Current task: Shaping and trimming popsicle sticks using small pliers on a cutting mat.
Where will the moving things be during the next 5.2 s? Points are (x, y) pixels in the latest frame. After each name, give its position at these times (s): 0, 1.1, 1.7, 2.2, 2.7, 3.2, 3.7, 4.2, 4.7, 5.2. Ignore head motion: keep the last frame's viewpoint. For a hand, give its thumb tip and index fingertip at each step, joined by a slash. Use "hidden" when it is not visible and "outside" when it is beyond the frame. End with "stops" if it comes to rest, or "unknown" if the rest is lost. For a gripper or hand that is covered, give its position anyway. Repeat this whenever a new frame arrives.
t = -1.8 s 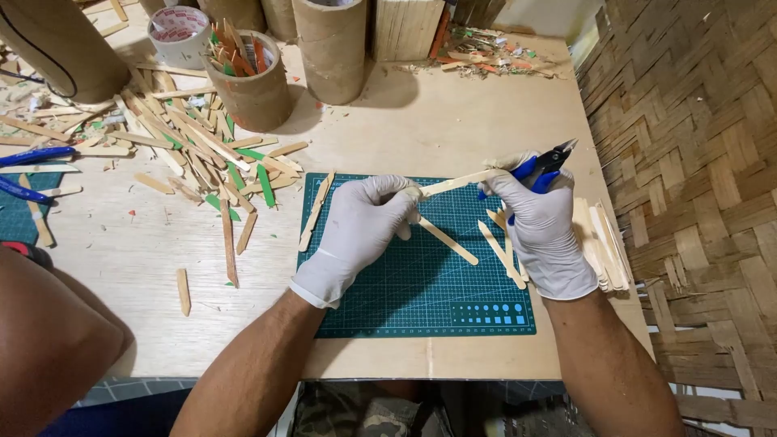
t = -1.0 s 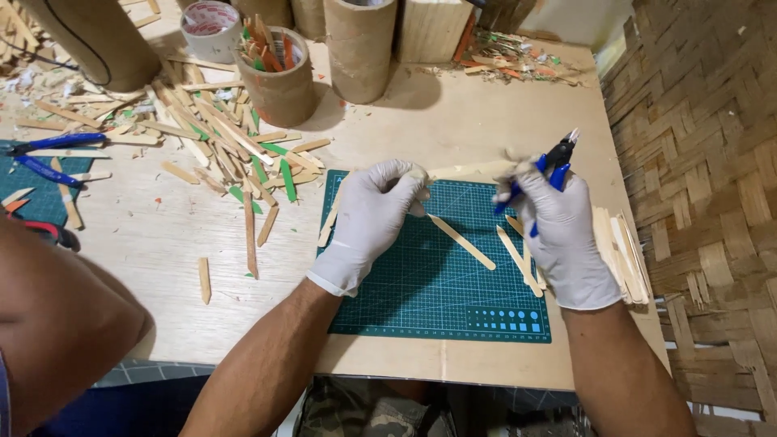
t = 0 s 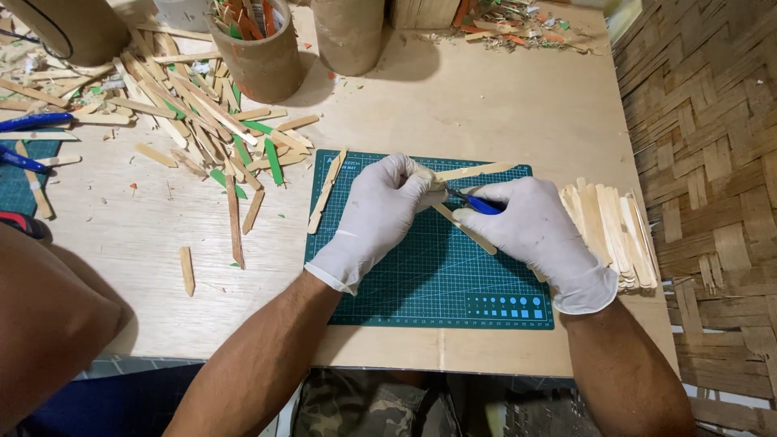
blue-handled cutting pliers: (475, 203) (475, 204) (475, 204) (474, 204) (474, 204) (473, 203) (505, 196) (523, 171) (529, 175) (488, 193)
notched wooden popsicle stick: (464, 172) (463, 181) (461, 178) (459, 182) (460, 182) (460, 181) (445, 154) (455, 166) (452, 169) (447, 194)
left hand: (439, 176)/(438, 183) (442, 187)/(443, 192) (439, 184)/(441, 190) (432, 186)/(433, 194) (435, 189)/(436, 199) (432, 188)/(437, 198) (413, 165)/(414, 172) (429, 174)/(426, 176) (426, 173)/(427, 180) (434, 192)/(440, 192)
right hand: (456, 215)/(461, 204) (451, 218)/(460, 208) (454, 220)/(458, 204) (456, 216)/(458, 201) (455, 207)/(466, 206) (457, 207)/(475, 221) (484, 206)/(482, 190) (479, 171)/(492, 147) (483, 184)/(497, 142) (469, 202)/(466, 191)

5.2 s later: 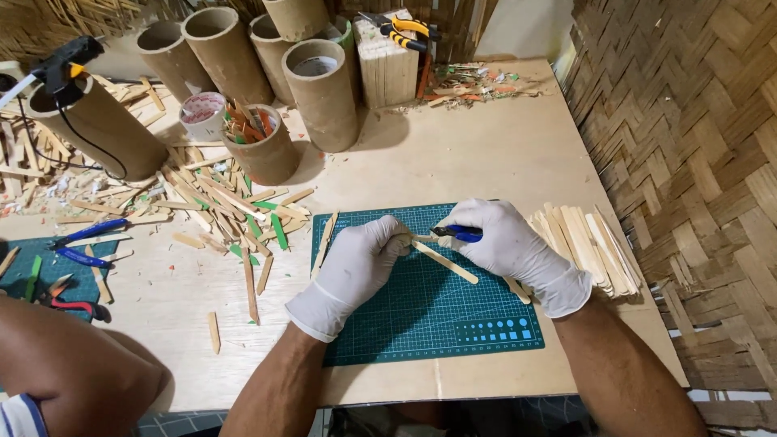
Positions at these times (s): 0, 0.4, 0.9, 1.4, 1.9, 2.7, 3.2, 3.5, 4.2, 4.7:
blue-handled cutting pliers: (459, 232) (463, 214) (457, 217) (466, 205) (474, 203) (481, 199) (476, 202) (481, 200) (460, 211) (464, 211)
notched wooden popsicle stick: (421, 238) (420, 206) (413, 211) (423, 219) (437, 237) (443, 227) (438, 229) (444, 225) (430, 213) (437, 217)
left hand: (407, 238)/(412, 238) (418, 219)/(409, 200) (423, 216)/(420, 213) (423, 225)/(422, 229) (434, 237)/(443, 247) (449, 250)/(440, 240) (438, 244)/(441, 244) (437, 236)/(447, 250) (426, 226)/(436, 242) (436, 227)/(440, 251)
right hand: (443, 242)/(439, 233) (432, 225)/(433, 221) (419, 224)/(424, 217) (425, 211)/(437, 220) (430, 205)/(442, 213) (446, 202)/(459, 213) (441, 206)/(457, 218) (444, 205)/(458, 217) (416, 226)/(420, 222) (425, 232)/(432, 231)

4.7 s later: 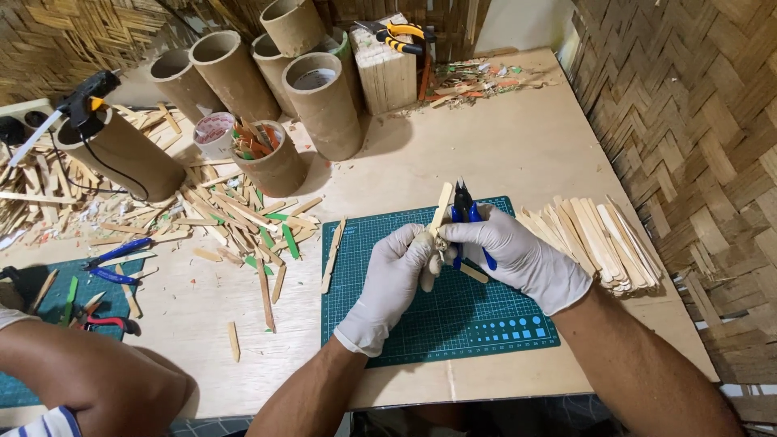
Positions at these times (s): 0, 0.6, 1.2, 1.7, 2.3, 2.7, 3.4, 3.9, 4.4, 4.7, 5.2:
blue-handled cutting pliers: (464, 211) (459, 212) (463, 212) (455, 233) (449, 238) stops
notched wooden popsicle stick: (437, 218) (433, 217) (438, 221) (411, 207) (415, 207) (416, 206) (415, 205) (419, 206) stops
left hand: (436, 229)/(442, 252) (429, 231)/(436, 247) (436, 233)/(445, 252) (410, 218)/(420, 233) (408, 219)/(421, 226) (412, 220)/(423, 228) (411, 220)/(423, 227) (413, 223)/(422, 224) (413, 224)/(422, 223) (412, 225)/(421, 224) (416, 227)/(428, 231)
right hand: (426, 235)/(432, 233) (431, 230)/(439, 235) (441, 236)/(442, 235) (440, 233)/(437, 238) (437, 239)/(435, 232) (434, 239)/(431, 229) (432, 241)/(428, 221) (433, 242)/(428, 223) (433, 234)/(431, 230) (426, 232)/(433, 242) (430, 234)/(454, 259)

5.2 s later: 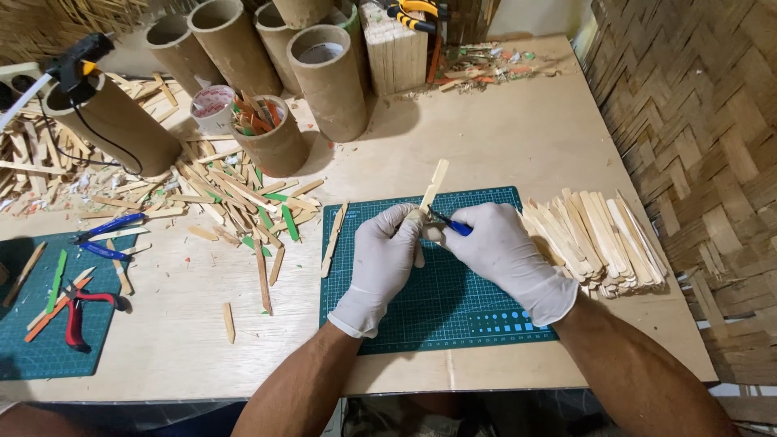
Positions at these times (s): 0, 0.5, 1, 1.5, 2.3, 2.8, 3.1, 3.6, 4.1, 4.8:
blue-handled cutting pliers: (454, 225) (457, 222) (452, 218) (459, 230) (453, 226) (452, 226) (453, 226) (454, 226) (449, 225) (461, 210)
right hand: (437, 222)/(461, 248) (447, 213)/(469, 239) (439, 219)/(458, 224) (427, 249)/(450, 265) (440, 220)/(441, 223) (442, 222)/(441, 222) (444, 224)/(441, 220) (446, 223)/(443, 213) (441, 222)/(458, 243) (433, 214)/(442, 224)

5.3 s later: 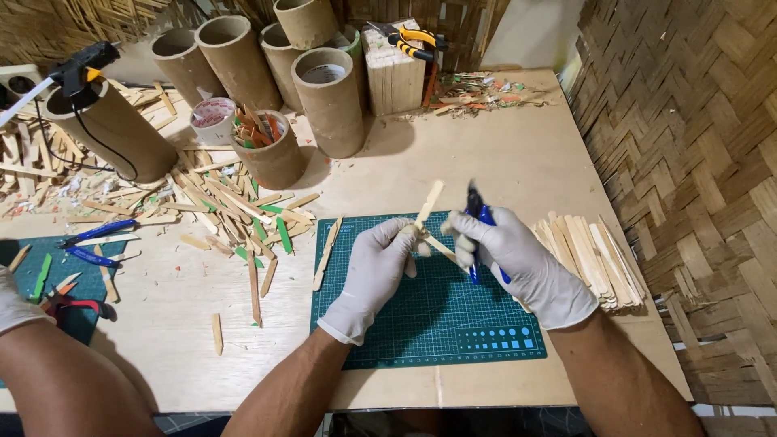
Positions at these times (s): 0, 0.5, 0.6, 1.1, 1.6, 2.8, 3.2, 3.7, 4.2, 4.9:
blue-handled cutting pliers: (480, 218) (507, 200) (512, 196) (509, 197) (506, 201) (505, 201) (499, 199) (501, 199) (499, 196) (469, 260)
notched wooden popsicle stick: (425, 211) (448, 216) (452, 211) (449, 211) (450, 210) (451, 214) (444, 214) (435, 214) (430, 209) (403, 227)
left hand: (418, 229)/(429, 230) (422, 231)/(431, 222) (430, 234)/(422, 212) (426, 234)/(422, 219) (422, 232)/(426, 218) (421, 231)/(432, 235) (424, 233)/(431, 230) (409, 225)/(411, 218) (406, 223)/(399, 197) (407, 219)/(405, 201)
right hand: (446, 213)/(451, 230) (465, 197)/(474, 203) (472, 193)/(482, 195) (470, 196)/(476, 198) (467, 196)/(472, 203) (460, 194)/(469, 209) (456, 198)/(459, 205) (459, 202)/(463, 207) (457, 198)/(465, 202) (447, 248)/(447, 251)

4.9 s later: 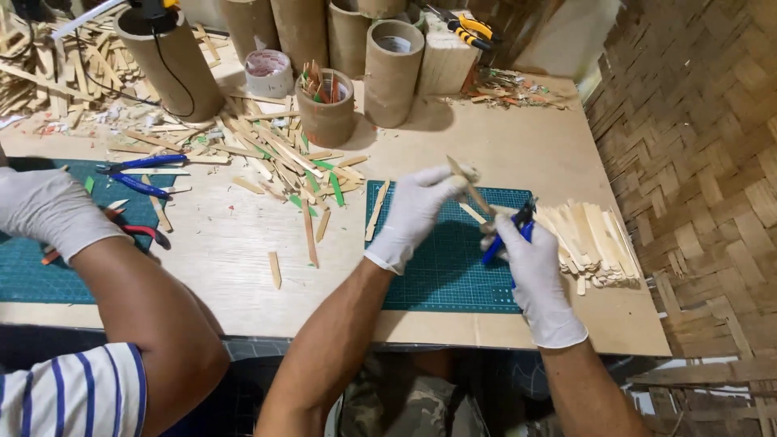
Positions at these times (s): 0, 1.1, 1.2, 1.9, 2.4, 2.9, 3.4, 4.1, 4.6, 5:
blue-handled cutting pliers: (516, 226) (492, 207) (489, 208) (487, 189) (486, 192) (508, 185) (496, 197) (489, 190) (487, 191) (497, 188)
notched wooden popsicle stick: (471, 188) (385, 214) (383, 217) (451, 194) (454, 199) (452, 189) (441, 183) (438, 176) (442, 180) (427, 166)
notched pointed popsicle stick: (378, 210) (375, 215) (375, 214) (448, 193) (451, 198) (450, 188) (439, 182) (436, 176) (440, 180) (425, 166)
left hand: (478, 181)/(476, 166) (386, 201)/(377, 199) (383, 199)/(371, 196) (461, 189)/(455, 179) (471, 190)/(462, 185) (459, 177)/(452, 174) (442, 170)/(438, 168) (432, 156)/(428, 150) (431, 161)/(437, 153) (411, 150)/(417, 143)
right hand: (499, 213)/(494, 217) (493, 220)/(498, 231) (494, 224)/(498, 234) (448, 200)/(457, 195) (446, 204)/(457, 202) (464, 185)/(472, 178) (455, 194)/(464, 185) (451, 201)/(452, 192) (455, 209)/(453, 200) (454, 196)/(454, 186)

